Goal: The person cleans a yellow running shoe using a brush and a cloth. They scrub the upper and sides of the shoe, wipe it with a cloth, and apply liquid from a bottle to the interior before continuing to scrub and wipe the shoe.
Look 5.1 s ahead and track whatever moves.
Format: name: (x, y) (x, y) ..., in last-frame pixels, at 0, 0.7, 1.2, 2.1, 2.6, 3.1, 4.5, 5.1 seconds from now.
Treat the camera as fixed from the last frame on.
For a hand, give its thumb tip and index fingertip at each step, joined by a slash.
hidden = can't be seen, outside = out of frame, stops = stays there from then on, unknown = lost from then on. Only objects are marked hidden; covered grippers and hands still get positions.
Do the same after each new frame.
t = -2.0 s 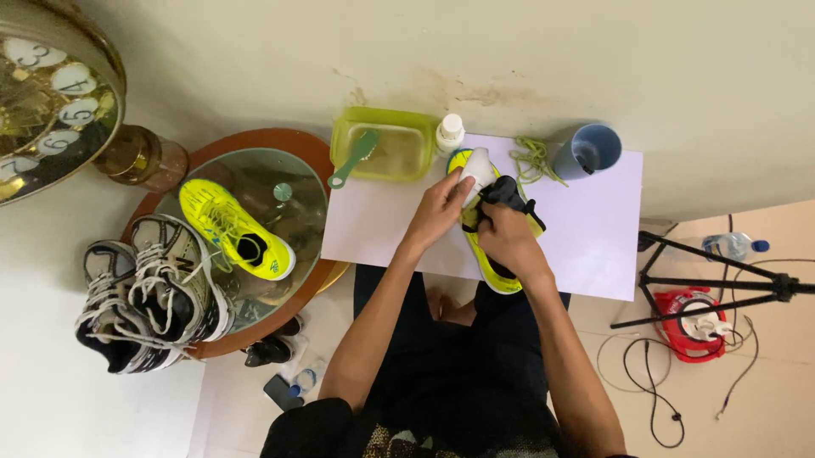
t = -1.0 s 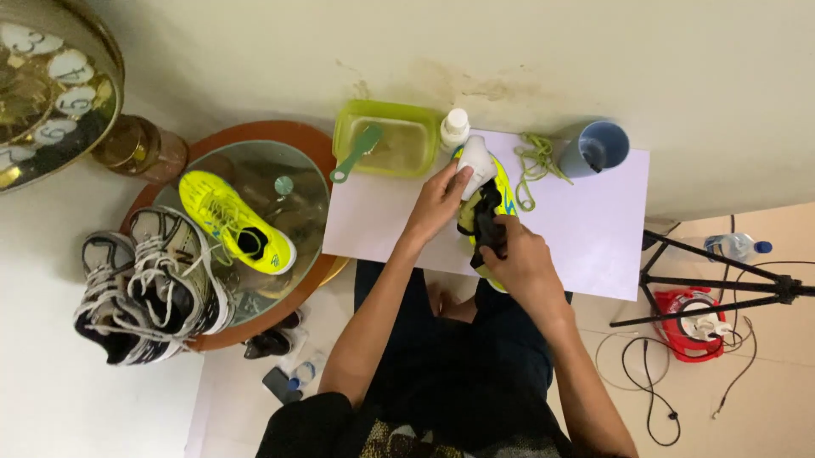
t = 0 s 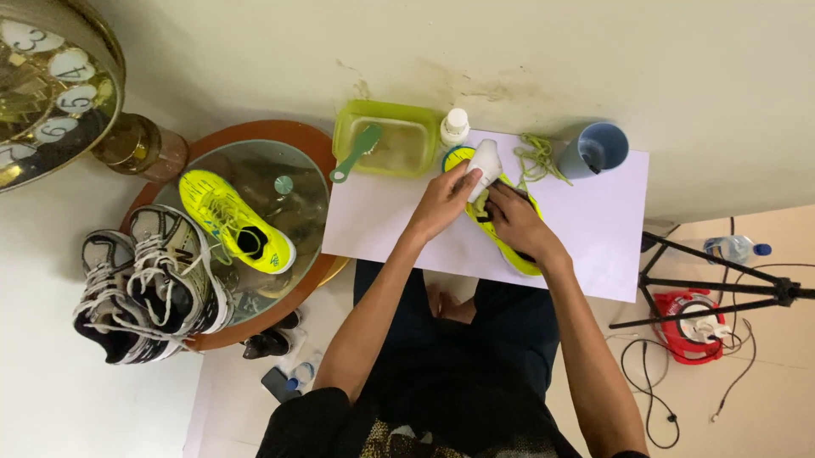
dark grey and olive cloth: (494, 200) (504, 206) (511, 196) hidden hidden hidden hidden hidden
left hand: (478, 170)/(483, 162) (491, 164)/(494, 153) (501, 171)/(502, 162) (453, 190)/(452, 160) (462, 195)/(456, 157) (468, 197)/(458, 161) (470, 201)/(468, 157) (467, 201)/(467, 158)
right hand: (489, 205)/(476, 190) (506, 229)/(509, 211) (471, 211)/(481, 182) (480, 200)/(489, 183) (469, 207)/(479, 194) (467, 208)/(476, 199) (493, 242)/(497, 236) (491, 263)/(502, 240)

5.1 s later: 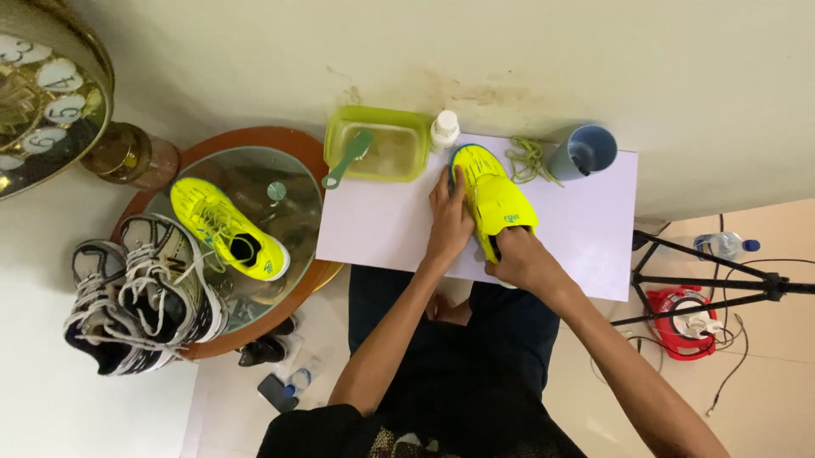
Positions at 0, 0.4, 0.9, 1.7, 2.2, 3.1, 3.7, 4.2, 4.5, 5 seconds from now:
unlaced neon yellow running shoe: (495, 211) (497, 214) (500, 213) (500, 214) (495, 211) (486, 210) (479, 211) (482, 207) (482, 212) (475, 209)
dark grey and olive cloth: hidden hidden hidden (497, 257) (531, 232) (517, 243) (568, 244) (545, 238) (531, 248) (531, 248)
left hand: (460, 205)/(459, 162) (461, 202)/(459, 162) (461, 201)/(460, 161) (462, 204)/(462, 162) (461, 204)/(464, 169) (462, 199)/(457, 178) (452, 226)/(452, 198) (439, 210)/(449, 191) (444, 215)/(454, 194) (449, 225)/(468, 213)
right hand: (485, 265)/(496, 243) (486, 263)/(505, 251) (491, 295)/(500, 248) (475, 264)/(500, 252) (490, 228)/(498, 221) (560, 206)/(536, 210) (548, 219)/(559, 225) (520, 234)/(545, 194) (488, 249)/(493, 203) (529, 215)/(561, 162)

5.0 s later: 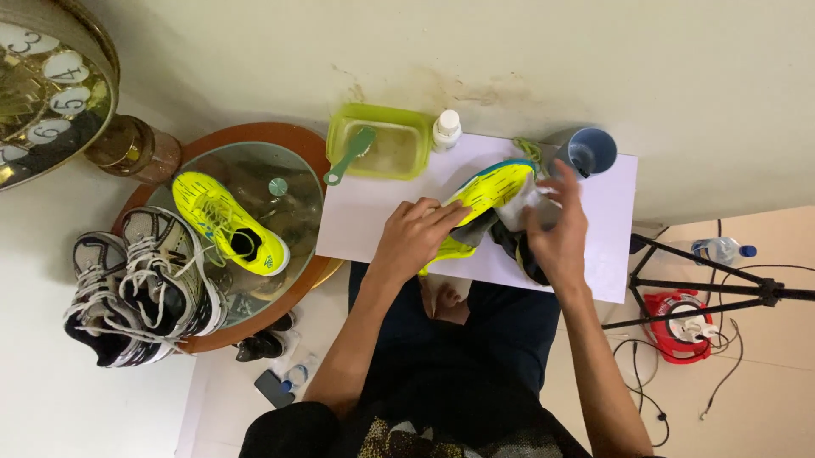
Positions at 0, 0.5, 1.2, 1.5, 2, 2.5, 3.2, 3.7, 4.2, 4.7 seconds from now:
unlaced neon yellow running shoe: (474, 206) (474, 204) (458, 204) (465, 205) (469, 201) (496, 195) (475, 200) stops
green scrub brush: (352, 154) (352, 154) (352, 154) (352, 154) (352, 154) (352, 154) (352, 154) (352, 154) (354, 146) (374, 145)
left hand: (448, 222)/(467, 210) (447, 224)/(466, 222) (437, 214)/(451, 204) (466, 250)/(470, 237) (465, 239)/(460, 238) (514, 263)/(513, 250) (469, 226)/(465, 232) (427, 221)/(426, 224) (352, 160)/(341, 156) (356, 149)/(364, 143)
right hand: (527, 213)/(560, 161) (477, 226)/(477, 190) (487, 215)/(490, 189) (501, 223)/(508, 199) (494, 242)/(510, 209) (526, 233)/(542, 206) (488, 244)/(513, 215) (500, 248)/(516, 215) (483, 249)/(501, 206) (483, 249)/(501, 204)

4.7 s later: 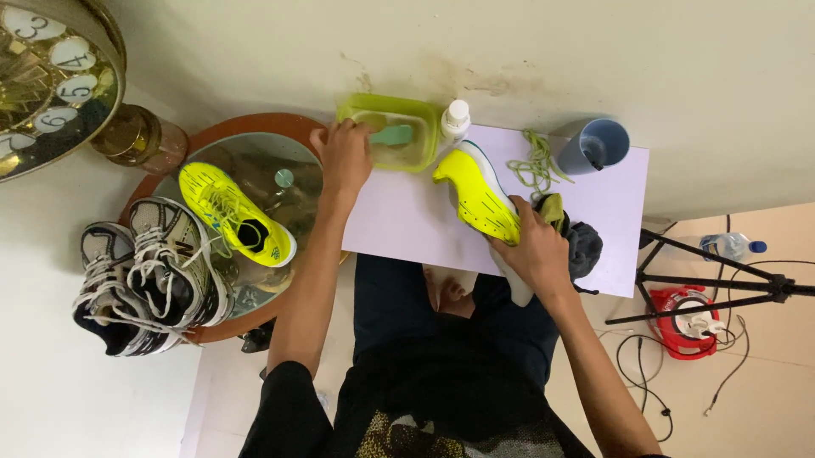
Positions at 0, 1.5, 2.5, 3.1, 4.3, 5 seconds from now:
green scrub brush: (382, 136) (467, 230) (449, 224) (460, 232) (440, 218) (456, 227)
left hand: (363, 141)/(371, 135) (479, 233)/(479, 224) (460, 227)/(457, 221) (474, 233)/(470, 225) (452, 221)/(448, 217) (459, 228)/(452, 226)
right hand: (490, 243)/(510, 197) (496, 221)/(509, 196) stops

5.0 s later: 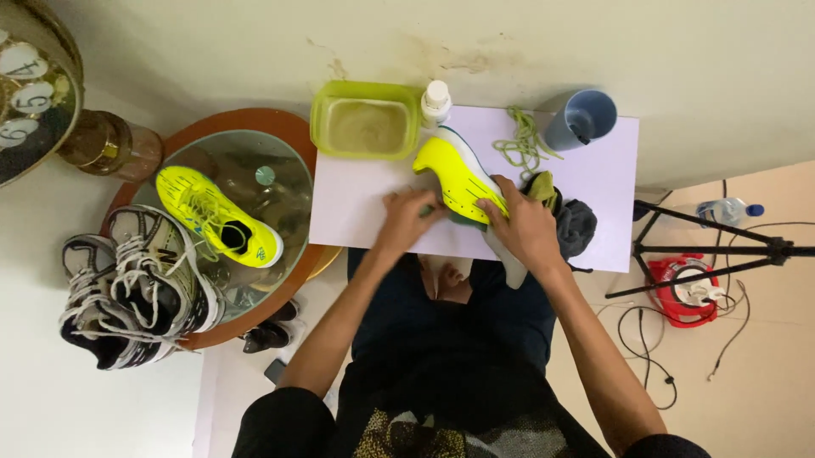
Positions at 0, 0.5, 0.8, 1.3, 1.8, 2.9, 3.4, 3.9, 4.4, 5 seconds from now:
green scrub brush: (443, 212) (435, 202) (432, 195) (450, 218) (452, 220) (461, 219) (450, 210) (447, 203) (449, 202) (439, 187)
left hand: (447, 213)/(439, 212) (443, 207)/(440, 199) (441, 201)/(440, 192) (453, 217)/(444, 217) (446, 218)/(433, 218) (469, 219)/(458, 214) (472, 215)/(458, 216) (468, 207)/(463, 197) (463, 211)/(462, 205) (459, 197)/(453, 174)
right hand: (479, 202)/(491, 180) (477, 203)/(490, 179) (479, 203)/(491, 179) (478, 202)/(490, 179) (477, 197)/(489, 177) (477, 193)/(491, 176) (477, 198)/(487, 177) (485, 196)/(491, 176) (485, 194)/(489, 176) (486, 186)/(492, 172)

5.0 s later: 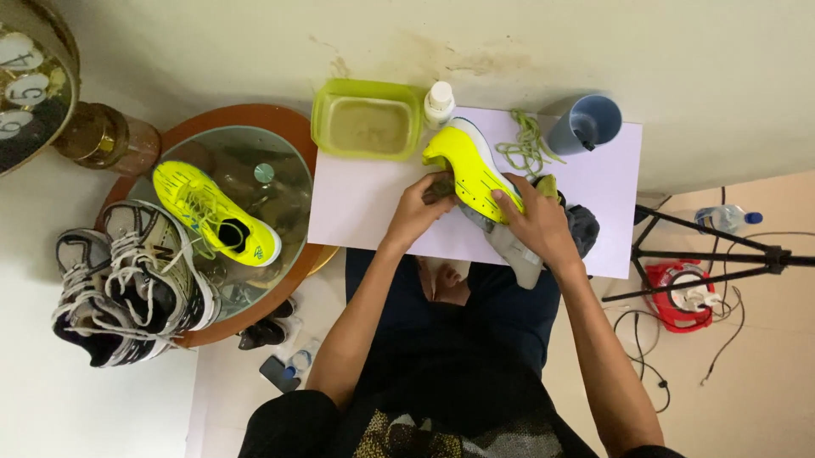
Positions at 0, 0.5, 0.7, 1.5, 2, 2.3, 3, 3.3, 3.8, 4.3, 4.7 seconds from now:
green scrub brush: (441, 190) (444, 195) (444, 198) (443, 207) (438, 208) (428, 196) (450, 216) (457, 225) (455, 230) (459, 232) (449, 212)
left hand: (461, 200)/(455, 177) (464, 199)/(467, 197) (463, 208)/(467, 203) (465, 211)/(455, 212) (458, 213)/(461, 194) (433, 207)/(436, 185) (436, 221)/(441, 206) (447, 231)/(456, 217) (437, 241)/(454, 225) (439, 245)/(457, 229) (433, 224)/(449, 222)

